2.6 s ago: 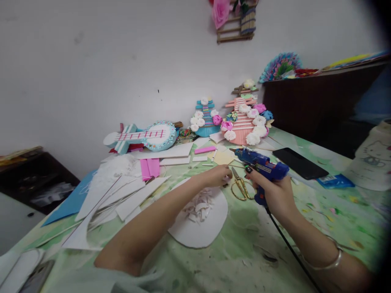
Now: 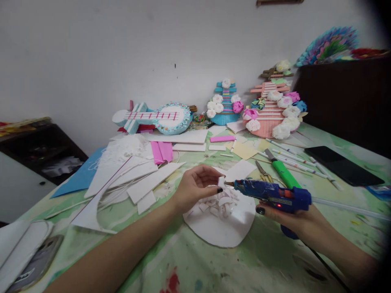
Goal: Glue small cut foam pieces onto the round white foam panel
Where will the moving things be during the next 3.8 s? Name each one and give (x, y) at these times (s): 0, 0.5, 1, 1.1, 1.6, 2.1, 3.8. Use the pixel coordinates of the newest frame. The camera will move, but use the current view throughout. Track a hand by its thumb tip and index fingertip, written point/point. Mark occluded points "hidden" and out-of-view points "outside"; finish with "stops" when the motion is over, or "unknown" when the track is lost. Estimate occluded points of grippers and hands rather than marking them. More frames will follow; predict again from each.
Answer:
blue hot glue gun: hidden (290, 182) (303, 178) (302, 178) (299, 179) (300, 181) (276, 208)
small white foam piece: (221, 182) (213, 175) (221, 183) (220, 184) hidden hidden hidden
left hand: (223, 191)/(219, 177) (214, 180)/(215, 172) (225, 186)/(228, 189) (226, 186)/(228, 191) (226, 185)/(226, 189) (193, 219)/(190, 202) (220, 205)/(219, 193)

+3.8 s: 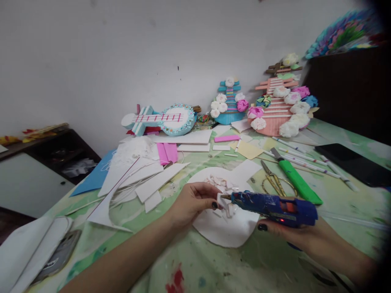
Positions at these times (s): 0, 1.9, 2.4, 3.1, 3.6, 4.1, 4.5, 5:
blue hot glue gun: (280, 209) (278, 210) (281, 213) (292, 199) (290, 199) (290, 199) (287, 197) (283, 194)
small white foam piece: (221, 200) (218, 200) (216, 196) (210, 185) (210, 184) (209, 187) stops
left hand: (222, 206)/(221, 194) (219, 206)/(215, 194) (217, 202)/(213, 192) (212, 187)/(213, 188) (213, 187)/(217, 185) (213, 186)/(216, 189) (207, 189)/(217, 191) (208, 190)/(217, 192)
right hand: (259, 221)/(256, 211) (261, 222)/(259, 202) (263, 224)/(260, 210) (269, 206)/(267, 200) (268, 209)/(267, 197) (267, 205)/(267, 197) (266, 206)/(267, 194) (263, 201)/(264, 199)

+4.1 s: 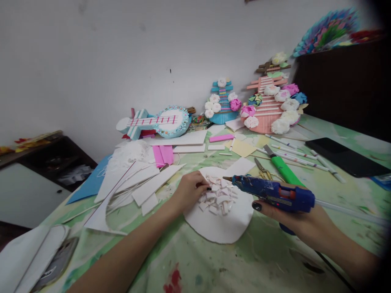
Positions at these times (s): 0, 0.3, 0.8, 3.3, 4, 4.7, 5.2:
blue hot glue gun: (279, 193) (277, 192) (272, 189) (265, 189) (265, 180) (280, 169) (280, 180)
round white foam panel: (218, 206) (218, 206) (218, 206) (218, 206) (216, 202) (204, 164) (225, 202)
left hand: (208, 186)/(211, 188) (203, 189)/(212, 190) (203, 189)/(212, 191) (244, 242)/(252, 229) (192, 172)/(190, 178) (174, 157)/(174, 161) (194, 194)/(191, 197)
right hand: (257, 201)/(258, 193) (257, 201)/(259, 190) (254, 197)/(255, 195) (254, 198)/(257, 188) (253, 191)/(256, 183) (260, 175)/(260, 167) (261, 189)/(258, 193)

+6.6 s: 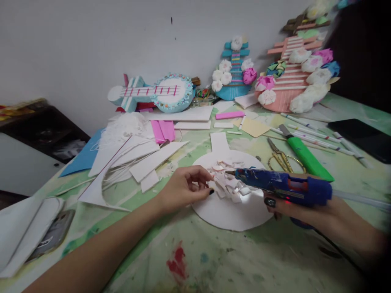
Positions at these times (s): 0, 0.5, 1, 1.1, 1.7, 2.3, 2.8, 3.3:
blue hot glue gun: (289, 190) (286, 201) (288, 199) (289, 199) (311, 184) (313, 184) (311, 183) hidden
small white foam piece: (213, 186) (217, 192) (216, 190) (215, 187) (218, 183) stops
left hand: (212, 191)/(213, 183) (218, 201)/(219, 190) (218, 197)/(217, 188) (213, 193)/(213, 185) (214, 196)/(221, 194) (214, 197)/(223, 189) (218, 202)/(224, 194) (212, 202)/(222, 198)

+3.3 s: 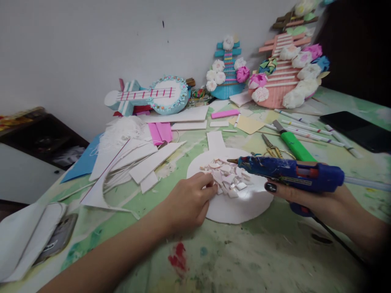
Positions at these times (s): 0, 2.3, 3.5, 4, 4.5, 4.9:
blue hot glue gun: hidden (292, 180) (289, 186) (298, 173) stops
small white foam piece: hidden (216, 165) (217, 171) (204, 163) (211, 165) (211, 166)
left hand: (209, 198)/(219, 194) (218, 168)/(221, 167) (222, 176)/(224, 174) (201, 164)/(209, 163) (211, 168)/(216, 167) (208, 167)/(214, 164)

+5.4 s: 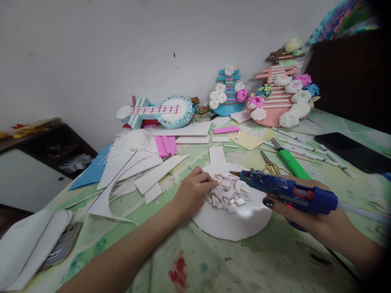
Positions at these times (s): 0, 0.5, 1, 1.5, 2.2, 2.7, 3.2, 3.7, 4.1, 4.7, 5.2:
blue hot glue gun: (290, 191) (291, 187) (300, 185) (310, 176) (384, 220) (331, 203) (259, 203) (253, 199) (256, 196) (279, 195) (293, 194)
left hand: (210, 186)/(221, 186) (201, 180)/(216, 178) (232, 216)/(234, 178) (231, 216)/(233, 179) (215, 188)/(219, 175) (228, 184)/(227, 186) (217, 177)/(219, 185) (218, 174)/(222, 180) (219, 173)/(223, 178) (227, 182)/(228, 184) (222, 189)/(231, 190)
right hand: (267, 201)/(276, 203) (265, 200)/(269, 196) (272, 197)/(275, 196) (281, 187)/(289, 196) (354, 230)/(378, 226) (299, 206)/(312, 236) (249, 210)/(259, 222) (241, 204)/(250, 210) (243, 201)/(250, 207) (260, 196)/(266, 206) (271, 195)/(274, 204)

